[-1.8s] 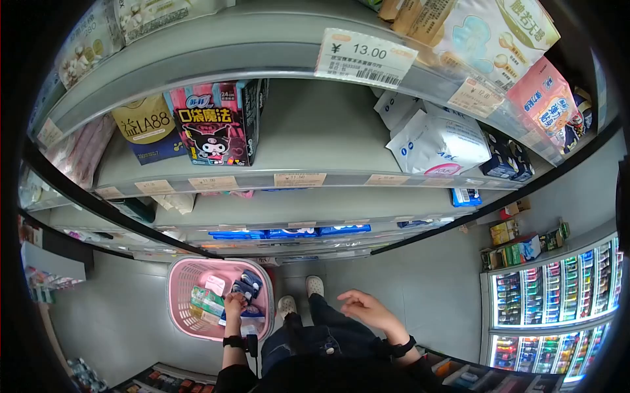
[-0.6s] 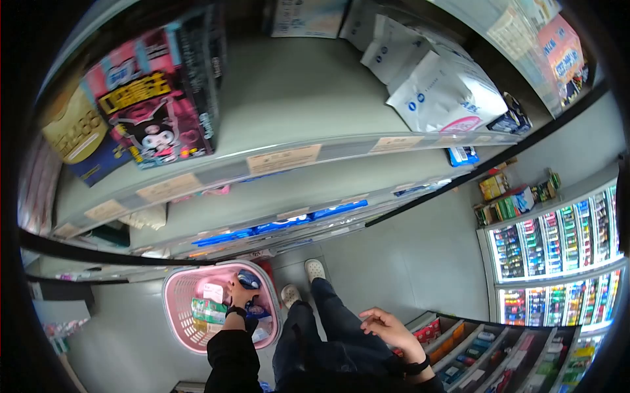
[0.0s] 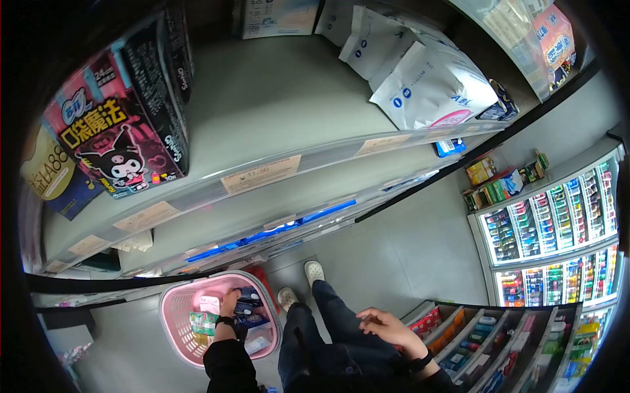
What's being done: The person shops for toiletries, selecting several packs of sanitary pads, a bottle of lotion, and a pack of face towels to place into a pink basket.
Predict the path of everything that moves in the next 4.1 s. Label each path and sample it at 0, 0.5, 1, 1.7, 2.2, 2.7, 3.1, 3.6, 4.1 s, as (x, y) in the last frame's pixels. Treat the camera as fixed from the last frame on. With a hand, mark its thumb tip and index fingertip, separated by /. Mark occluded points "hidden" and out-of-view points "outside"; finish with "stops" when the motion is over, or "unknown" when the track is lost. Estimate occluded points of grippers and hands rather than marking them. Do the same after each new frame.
navy sanitary pad pack: (247, 296) (252, 304) (241, 300) (309, 323) (380, 263) (423, 231) (502, 157) (514, 107) (517, 108)
navy sanitary pad pack: (244, 307) (250, 316) (238, 312) (275, 323) (327, 296) (348, 300) (346, 299) (342, 304) (346, 307)
left hand: (241, 290)/(236, 293) (247, 292)/(250, 295) (232, 307)/(230, 305) (303, 367)/(279, 341) (322, 330)/(279, 276) (327, 333)/(310, 274) (332, 327)/(320, 276) (324, 342)/(311, 303) (336, 347)/(312, 308)
right hand: (364, 324)/(357, 316) (368, 320)/(361, 314) (354, 311)/(347, 302) (340, 343)/(302, 286) (412, 262)/(396, 225) (460, 224)/(451, 204) (541, 171)/(537, 152) (531, 102)/(525, 97) (524, 100)/(525, 101)

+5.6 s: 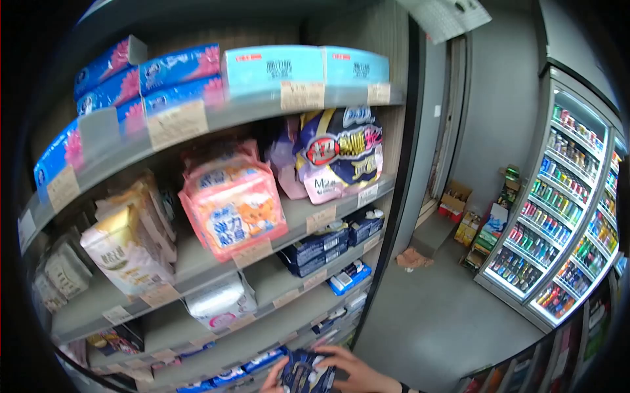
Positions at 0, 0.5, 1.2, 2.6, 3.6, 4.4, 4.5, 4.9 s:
navy sanitary pad pack: (307, 373) (340, 332) (378, 258) (318, 241) (313, 238) stops
left hand: (290, 390)/(278, 358) (333, 354)/(309, 323) (311, 281)/(288, 253) (298, 241)/(282, 236) (306, 360)/(296, 352) outside outside outside
right hand: (326, 382)/(318, 362) (366, 332)/(367, 318) (392, 265)/(410, 251) (337, 229)/(347, 211) (379, 305)/(375, 297) (345, 377)/(339, 373) (333, 392)/(327, 388) outside

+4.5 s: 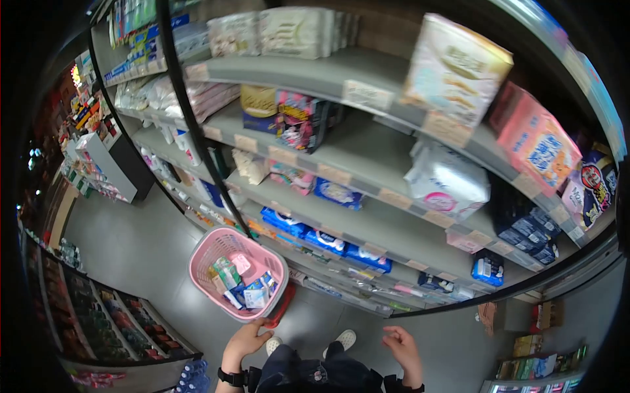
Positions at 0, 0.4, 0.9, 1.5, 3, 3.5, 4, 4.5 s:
gold and white LA88 pad pack: (219, 283) (219, 283) (219, 283) (219, 283) (206, 268) (208, 257) (198, 259) (188, 255)
left hand: (275, 336)/(271, 323) (204, 337)/(202, 327) (199, 312)/(198, 305) (195, 283)/(186, 268) (185, 259)/(196, 244) (188, 253)/(197, 238) (179, 256)/(188, 241) (161, 256)/(173, 227)
right hand: (385, 338)/(385, 330) (295, 342)/(294, 334) (278, 319)/(280, 313) (263, 287)/(266, 283) (198, 257)/(208, 248) (143, 342)/(148, 344) (129, 321)/(137, 331) (169, 269)/(192, 243)

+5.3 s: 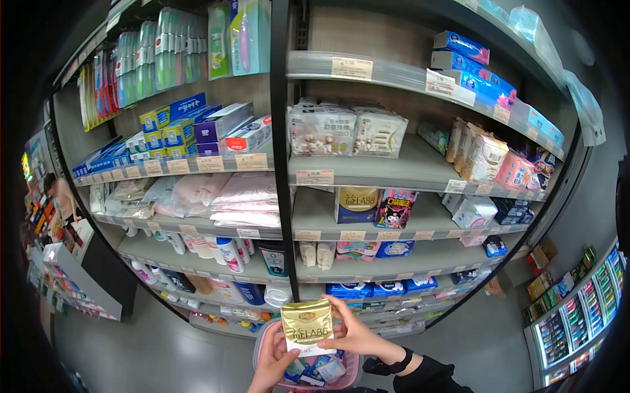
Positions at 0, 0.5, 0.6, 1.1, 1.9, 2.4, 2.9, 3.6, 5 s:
gold and white LA88 pad pack: (308, 327) (329, 214) (322, 213) (310, 205) (312, 202) (307, 202) (309, 202) (315, 199) (315, 199)
white and pale blue pack: (332, 369) (332, 369) (332, 369) (332, 369) (332, 369) (332, 369) (332, 369) (332, 369) (349, 351)
left hand: (299, 351)/(281, 320) (270, 370)/(266, 353) (267, 372)/(263, 355) (261, 377)/(260, 363) (264, 379)/(262, 365) (261, 380)/(259, 367) (261, 379)/(261, 368) (298, 363)/(297, 358) (345, 355)/(340, 335)
right hand: (321, 344)/(324, 297) (329, 232)/(354, 198) (324, 229)/(345, 196) (317, 213)/(331, 186) (331, 211)/(334, 212) (316, 210)/(305, 182) (326, 211)/(308, 190) (380, 354)/(378, 349) (388, 353)/(390, 336)

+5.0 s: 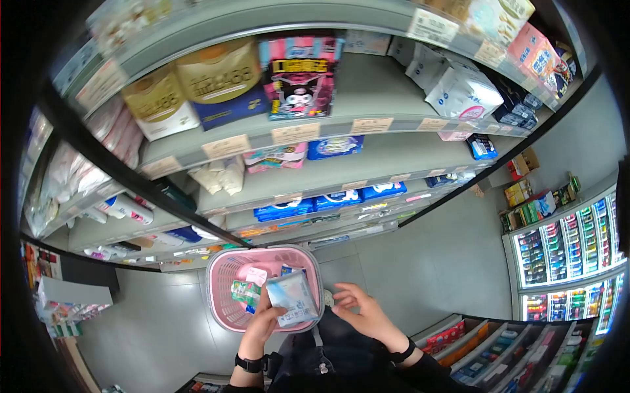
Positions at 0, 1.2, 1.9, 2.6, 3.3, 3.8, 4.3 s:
white and pale blue pack: (291, 299) (294, 324) (424, 90) (384, 63) (371, 64) (381, 53) (381, 53)
left hand: (283, 312)/(276, 279) (240, 345)/(234, 324) (271, 334)/(269, 318) (260, 340)/(257, 325) (252, 338)/(252, 325) (243, 330)/(242, 319) (279, 297)/(273, 288)
right hand: (336, 310)/(338, 284) (305, 327)/(313, 299) (439, 98)/(463, 75) (380, 93)/(366, 54) (353, 73)/(358, 52) (382, 147)/(383, 123) (375, 299)/(372, 291)

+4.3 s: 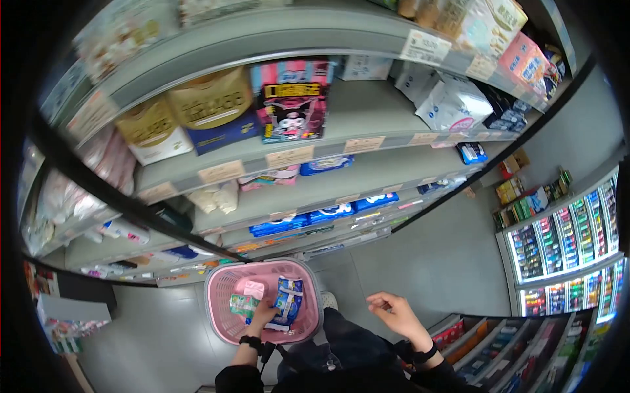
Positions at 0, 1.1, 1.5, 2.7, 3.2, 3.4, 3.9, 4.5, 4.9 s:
pair of bright blue pad packs: (286, 302) (290, 304) (280, 298) (273, 355) (261, 366) (250, 365) (254, 362) (297, 314) (347, 179)
left hand: (277, 309)/(271, 300) (296, 300)/(288, 291) (277, 294)/(275, 287) (223, 351)/(242, 339) (227, 371)/(241, 353) (237, 375)/(231, 349) outside/(211, 350) (264, 355)/(237, 317) (251, 347)/(234, 322)
right hand: (373, 308)/(369, 301) (403, 337)/(401, 330) (373, 328)/(371, 318) (301, 372)/(311, 353) (273, 383)/(281, 364) (263, 392)/(273, 370) (275, 392)/(276, 363) (306, 323)/(305, 295) (354, 189)/(366, 159)

